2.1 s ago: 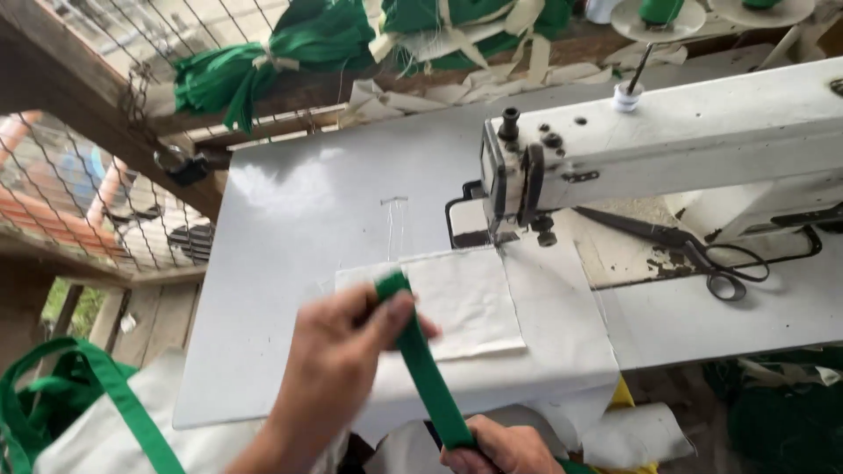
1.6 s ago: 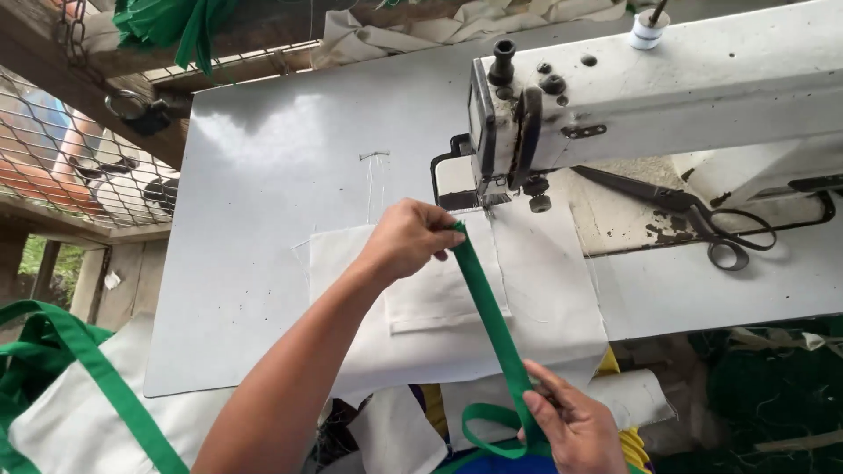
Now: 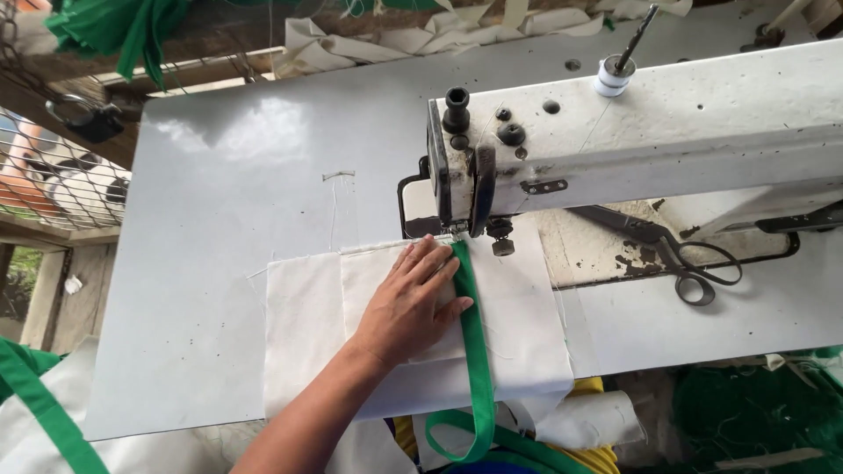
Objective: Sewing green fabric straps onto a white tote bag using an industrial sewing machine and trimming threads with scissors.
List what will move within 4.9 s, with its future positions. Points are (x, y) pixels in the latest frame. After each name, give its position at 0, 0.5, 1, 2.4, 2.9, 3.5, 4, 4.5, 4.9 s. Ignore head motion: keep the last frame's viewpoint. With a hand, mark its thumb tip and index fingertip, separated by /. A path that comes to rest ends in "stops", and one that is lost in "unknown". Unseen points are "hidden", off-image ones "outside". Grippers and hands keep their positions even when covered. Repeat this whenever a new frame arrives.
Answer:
green fabric strap: (476, 349) (473, 363) (471, 371) (466, 351) (467, 352) (467, 348) (466, 353) (463, 354) (464, 347)
white tote bag panel with pocket: (421, 336) (416, 345) (415, 354) (406, 344) (407, 341) stops
left hand: (471, 304)/(456, 264) (468, 319)/(458, 276) (470, 335)/(456, 285) (465, 315)/(452, 265) (464, 314)/(452, 266) (463, 309)/(453, 262) stops

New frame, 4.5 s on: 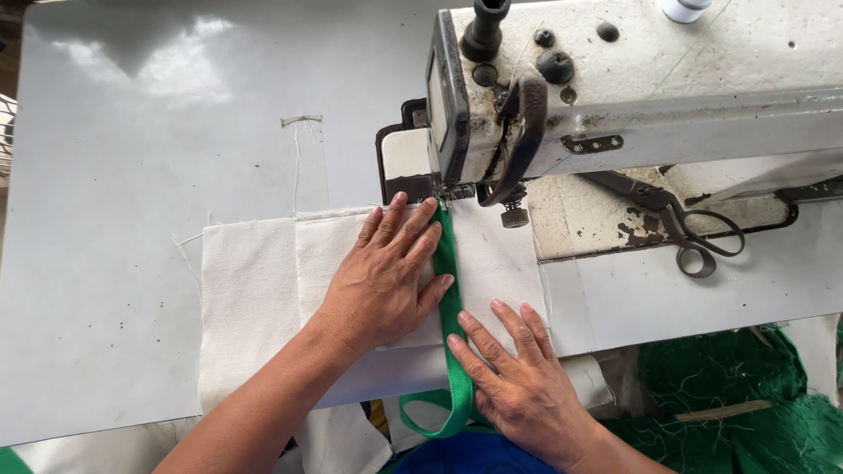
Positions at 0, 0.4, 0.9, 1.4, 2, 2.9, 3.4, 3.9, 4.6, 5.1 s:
left hand: (450, 279)/(438, 228) (450, 276)/(440, 222) (453, 275)/(442, 222) (457, 297)/(452, 246) (354, 272)/(345, 224) (466, 313)/(454, 272) (455, 303)/(451, 275) (464, 328)/(449, 274) (466, 340)/(448, 277) (468, 342)/(450, 275)
right hand: (473, 381)/(451, 342) (473, 378)/(453, 337) (471, 407)/(461, 378) (478, 418)/(465, 387) (468, 421)/(457, 389) (481, 416)/(473, 392) (485, 416)/(473, 393) (485, 409)/(473, 390) (504, 420)/(504, 417) (513, 405)/(517, 395)

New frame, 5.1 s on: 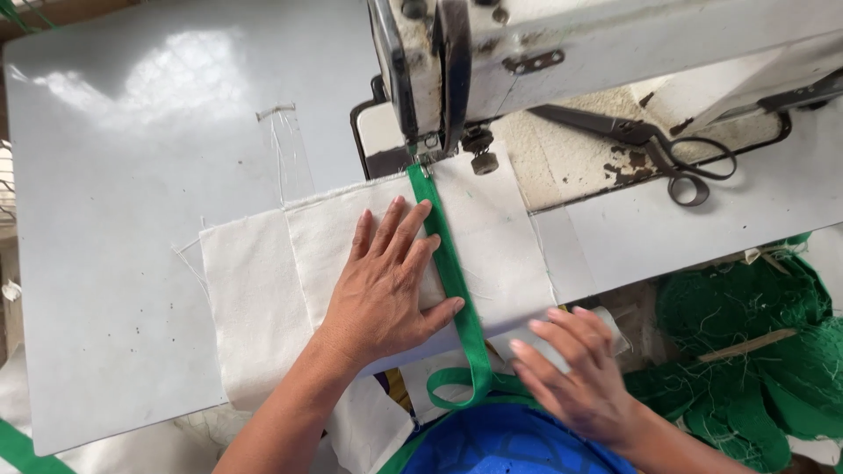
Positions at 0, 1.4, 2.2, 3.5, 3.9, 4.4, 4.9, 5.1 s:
green fabric strap: (454, 287) (437, 238) (436, 241) (443, 240) (444, 240) (444, 242) (442, 236) (442, 232)
white tote bag panel with pocket: (379, 279) (361, 262) (347, 261) (367, 262) (366, 259) stops
left hand: (462, 302)/(436, 241) (438, 244)/(417, 180) (433, 232)/(421, 202) (444, 258)/(427, 215) (454, 276)/(430, 225) (459, 295)/(432, 231) (461, 297)/(435, 237) (460, 298)/(433, 244)
right hand: (517, 359)/(518, 347) (460, 295)/(448, 281) (453, 296)/(442, 253) (479, 383)/(474, 360) (482, 377)/(478, 359) (481, 374)/(476, 358) (479, 372)/(470, 359) (482, 361)/(467, 348)

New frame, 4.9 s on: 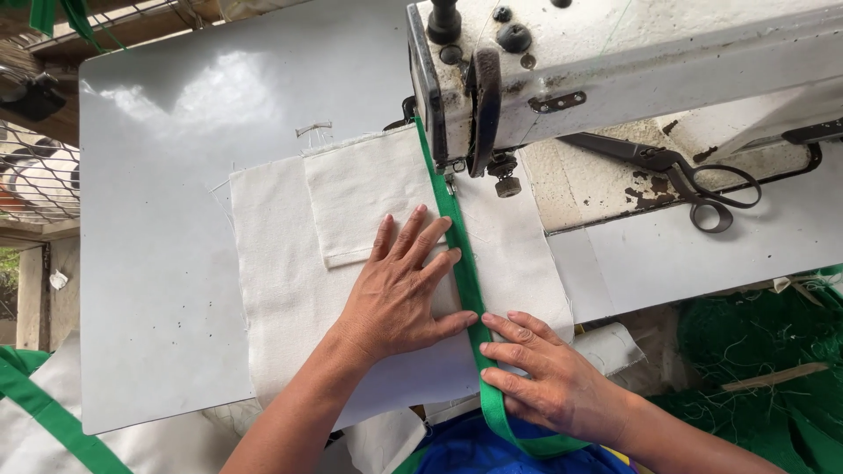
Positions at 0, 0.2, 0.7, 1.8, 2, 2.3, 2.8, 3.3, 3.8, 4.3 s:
green fabric strap: (462, 257) (463, 254) (463, 255) (449, 210) (452, 217) (458, 232) (459, 238) (458, 236) (457, 233) (454, 215)
white tote bag panel with pocket: (395, 274) (395, 273) (394, 272) (370, 187) (373, 181) (379, 194) (375, 194) (377, 190) (376, 175) (349, 134)
left hand: (478, 316)/(456, 257) (477, 318)/(453, 264) (480, 323)/(457, 261) (453, 212)/(431, 160) (456, 219)/(435, 188) (461, 251)/(445, 219) (463, 258)/(444, 221) (465, 263)/(446, 219) (468, 264)/(441, 233) (451, 202)/(437, 163)
right hand: (492, 391)/(485, 378) (496, 380)/(482, 367) (496, 383)/(485, 370) (470, 266)/(454, 249) (471, 281)/(451, 258) (493, 317)/(473, 304) (493, 335)/(478, 327) (496, 332)/(480, 330) (491, 322)/(481, 328) (471, 266)/(468, 257)

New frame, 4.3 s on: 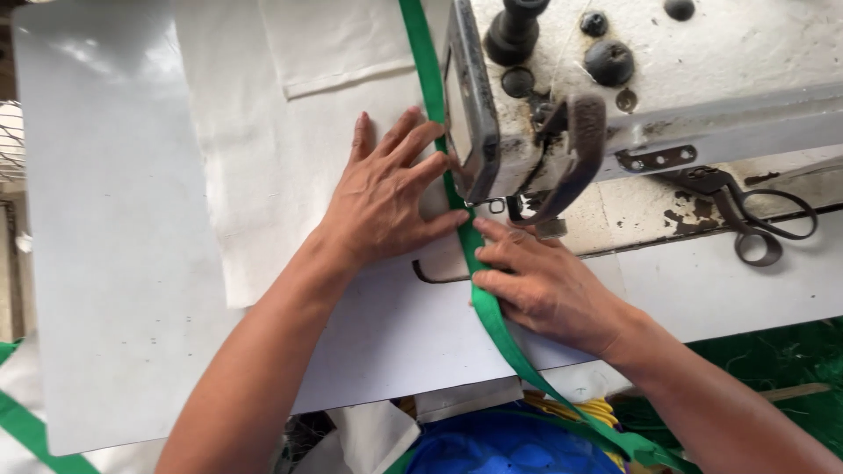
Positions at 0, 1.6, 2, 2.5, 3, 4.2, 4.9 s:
green fabric strap: (469, 234) (455, 192) (460, 209) (430, 213) (422, 225) (416, 226) (410, 214)
white tote bag panel with pocket: (349, 132) (360, 124) (356, 128) (359, 299) (364, 296) (365, 287) (366, 277)
left hand: (466, 220)/(452, 171) (373, 3)/outside (355, 19)/outside (224, 271)/(216, 222) (276, 317)/(213, 267) (311, 322)/(241, 262) (313, 319)/(240, 261)
right hand: (484, 294)/(481, 284) outside/(817, 296) (535, 389)/(543, 369) (691, 191)/(626, 166) (486, 289)/(490, 201) (497, 294)/(488, 215) (494, 280)/(482, 205)

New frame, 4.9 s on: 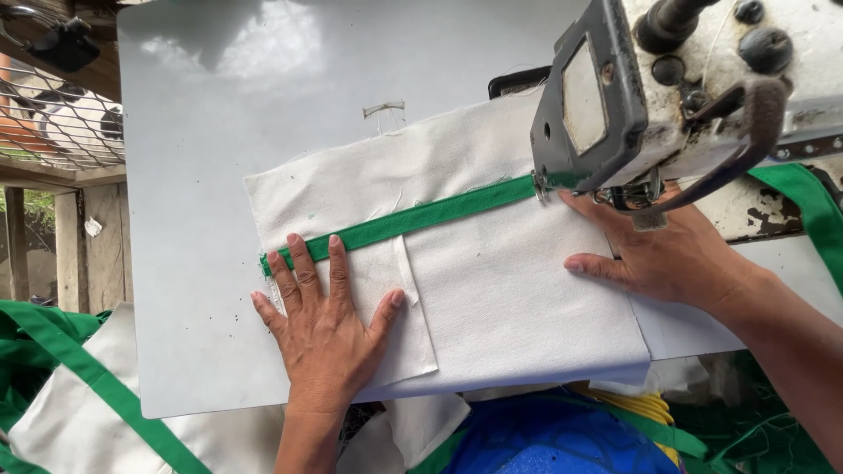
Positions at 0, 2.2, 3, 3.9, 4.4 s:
green fabric strap: (494, 196) (465, 193) (517, 224) (530, 223) (499, 219)
white tote bag panel with pocket: (448, 257) (439, 258) (561, 299) (599, 294) (575, 249)
left hand: (397, 295)/(331, 237) (386, 286)/(333, 234) (491, 437)/(439, 387) (519, 330)/(533, 292) (488, 298)/(494, 268)
right hand: (575, 264)/(564, 189) outside (676, 117)/(698, 138) (821, 204)/(815, 160) (835, 229)/outside

